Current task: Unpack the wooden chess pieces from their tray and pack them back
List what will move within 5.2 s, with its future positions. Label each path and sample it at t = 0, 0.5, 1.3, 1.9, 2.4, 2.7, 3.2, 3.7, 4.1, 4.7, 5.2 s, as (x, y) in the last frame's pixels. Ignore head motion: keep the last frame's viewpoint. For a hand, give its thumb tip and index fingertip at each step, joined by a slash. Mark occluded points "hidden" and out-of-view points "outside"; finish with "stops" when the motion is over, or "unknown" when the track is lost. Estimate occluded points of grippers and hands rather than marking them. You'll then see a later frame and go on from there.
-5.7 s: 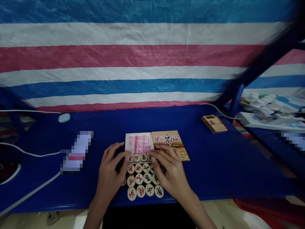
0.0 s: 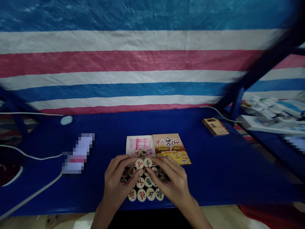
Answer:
wooden chess piece, red soldier: (140, 164) (131, 153) stops
wooden chess piece, black soldier: (148, 163) (153, 152) stops
wooden chess piece, red cannon: (142, 195) (142, 195) (142, 195) (142, 195) (142, 195) (142, 195) (142, 195) (142, 195) (142, 198) (140, 166) (139, 165)
wooden chess piece, black soldier: (151, 194) (151, 194) (151, 194) (151, 194) (151, 194) (151, 194) (151, 194) (151, 194) (152, 197) (148, 167) (148, 165)
left hand: (137, 169)/(137, 160) (131, 157)/(130, 150) (129, 155)/(132, 148) (132, 153)/(134, 149) (131, 151)/(134, 145) (127, 153)/(129, 144) (125, 153)/(127, 145) (135, 200)/(135, 195) (138, 198)/(140, 191) (137, 170)/(138, 163) (136, 169)/(137, 161)
right hand: (152, 169)/(149, 159) (155, 156)/(154, 149) (155, 155)/(150, 150) (156, 155)/(149, 149) (155, 156)/(148, 148) (160, 155)/(153, 144) (163, 157)/(157, 146) (156, 202)/(155, 189) (155, 201)/(153, 190) (152, 174)/(147, 161) (151, 171)/(148, 160)

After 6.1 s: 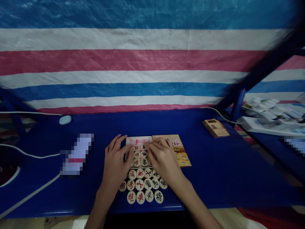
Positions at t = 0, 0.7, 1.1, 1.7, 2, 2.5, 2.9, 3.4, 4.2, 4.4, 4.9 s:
wooden chess piece, red soldier: (132, 174) (132, 174) (132, 174) (131, 175) (130, 174) (138, 162) stops
wooden chess piece, black soldier: (156, 174) (156, 174) (156, 174) (157, 175) (157, 175) (147, 159) (148, 164) stops
left hand: (131, 149)/(134, 146) (127, 150)/(130, 146) (122, 175)/(125, 171) (127, 177)/(129, 171) (125, 177)/(127, 172) (135, 166)/(136, 159) (135, 170)/(137, 162) (135, 170)/(137, 161) (135, 170)/(139, 159) stops
right hand: (150, 149)/(143, 145) (156, 151)/(148, 143) (166, 179)/(161, 172) (160, 180)/(157, 172) (160, 181)/(158, 172) (152, 167)/(146, 155) (152, 171)/(147, 157) (151, 172)/(146, 158) (152, 170)/(148, 158) stops

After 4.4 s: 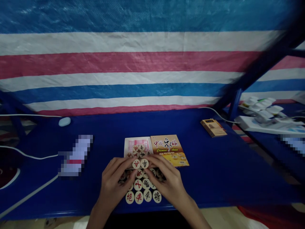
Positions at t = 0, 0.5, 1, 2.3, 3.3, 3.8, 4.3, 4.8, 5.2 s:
wooden chess piece, red soldier: (136, 164) (137, 164) (137, 164) (130, 148) stops
wooden chess piece, black soldier: (144, 163) (144, 163) (144, 162) (149, 147) stops
wooden chess piece, red advisor: (138, 185) (138, 185) (138, 185) (138, 185) (138, 185) (138, 187) (137, 164) stops
wooden chess piece, black elephant: (146, 184) (146, 184) (146, 184) (146, 184) (146, 184) (146, 186) (145, 162) (145, 163) (146, 164)
left hand: (133, 169)/(137, 159) (133, 169)/(138, 159) (134, 169)/(138, 159) (129, 151)/(130, 144) (130, 184)/(132, 180) (135, 189)/(136, 182) (135, 169)/(140, 158) stops
right hand: (150, 170)/(146, 158) (150, 170)/(146, 158) (150, 170)/(144, 159) (151, 149)/(148, 147) (154, 184)/(153, 180) (150, 190)/(148, 182) (149, 167)/(144, 157) (150, 170)/(143, 156) (149, 170)/(145, 158)

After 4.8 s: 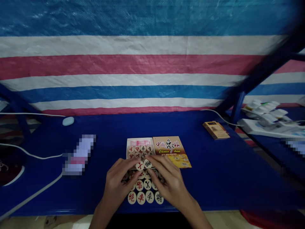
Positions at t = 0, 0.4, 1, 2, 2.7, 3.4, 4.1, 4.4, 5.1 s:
wooden chess piece, red advisor: (140, 165) (140, 166) (139, 165) (134, 141) (137, 143) stops
wooden chess piece, black elephant: (148, 163) (148, 164) (148, 164) (143, 142) stops
left hand: (138, 171)/(142, 161) (138, 171)/(140, 159) (137, 170)/(138, 160) (133, 144)/(135, 139) (133, 144)/(133, 144) (121, 160)/(125, 158) (138, 179)/(139, 171) (139, 180)/(137, 173) (138, 181)/(141, 170)
right hand: (153, 171)/(146, 157) (151, 171)/(147, 158) (152, 171)/(149, 160) (146, 145)/(143, 139) (148, 143)/(147, 145) (168, 161)/(161, 148) (151, 179)/(150, 171) (149, 181)/(148, 172) (150, 180)/(148, 172)

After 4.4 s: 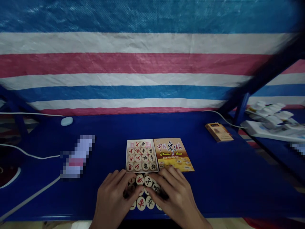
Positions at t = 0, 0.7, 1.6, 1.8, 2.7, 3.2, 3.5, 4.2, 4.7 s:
wooden chess piece, red chariot: (140, 180) (139, 182) (139, 177) (139, 169) (139, 171) (130, 154) (130, 145) stops
wooden chess piece, black advisor: (148, 181) (148, 180) (148, 177) (147, 169) (147, 171) (151, 159) (149, 144) stops
left hand: (139, 185)/(136, 177) (138, 185)/(141, 174) (135, 181)/(139, 172) (135, 175)/(138, 165) (135, 176)/(139, 167) (128, 158)/(128, 151) (130, 147)/(130, 142) (130, 148)/(130, 144) (129, 147)/(131, 145)
right hand: (150, 186)/(149, 176) (150, 185)/(148, 176) (150, 182)/(147, 172) (150, 176)/(147, 164) (151, 178)/(147, 166) (153, 163)/(151, 154) (152, 147)/(149, 141) (151, 147)/(148, 144) (151, 149)/(147, 148)

